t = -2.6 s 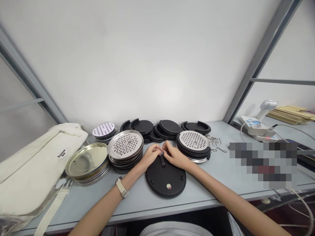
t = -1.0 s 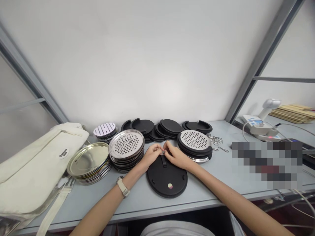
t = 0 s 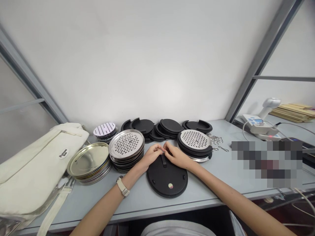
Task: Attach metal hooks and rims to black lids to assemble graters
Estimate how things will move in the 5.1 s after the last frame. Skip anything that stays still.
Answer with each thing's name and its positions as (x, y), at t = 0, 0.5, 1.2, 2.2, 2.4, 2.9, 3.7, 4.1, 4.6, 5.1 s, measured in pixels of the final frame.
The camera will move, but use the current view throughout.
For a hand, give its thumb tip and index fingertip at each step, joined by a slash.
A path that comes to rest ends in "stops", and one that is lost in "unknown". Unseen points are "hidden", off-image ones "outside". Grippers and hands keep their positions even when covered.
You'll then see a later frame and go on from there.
left hand: (163, 152)/(164, 152) (162, 153)/(164, 152) (162, 153)/(164, 152) (162, 151)/(159, 154) stops

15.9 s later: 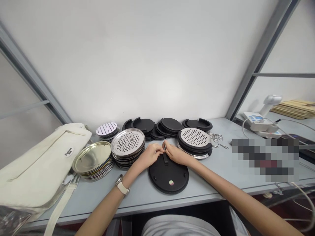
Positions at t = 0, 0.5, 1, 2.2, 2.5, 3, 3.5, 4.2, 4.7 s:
round black lid: (168, 172) (168, 172) (168, 172) (168, 172) (170, 173) (169, 174) (162, 167) (162, 169) (160, 173)
small metal hook: (164, 149) (165, 149) (165, 149) (166, 149) (169, 149) (166, 147) (174, 156) (179, 152) (174, 156)
left hand: (162, 152)/(166, 155) (162, 151)/(165, 155) (163, 151)/(165, 155) (165, 149)/(167, 149) (171, 154)/(171, 152) (188, 197)/(184, 169) (156, 187)/(179, 179) (175, 157)/(174, 151) (178, 163)/(178, 155)
right hand: (166, 150)/(163, 150) (166, 149)/(164, 150) (167, 149)/(164, 150) (169, 149)/(168, 150) (170, 147)/(170, 149) (169, 146)/(169, 148) (177, 156)/(177, 159) (181, 155)/(180, 156) (178, 159)/(178, 162)

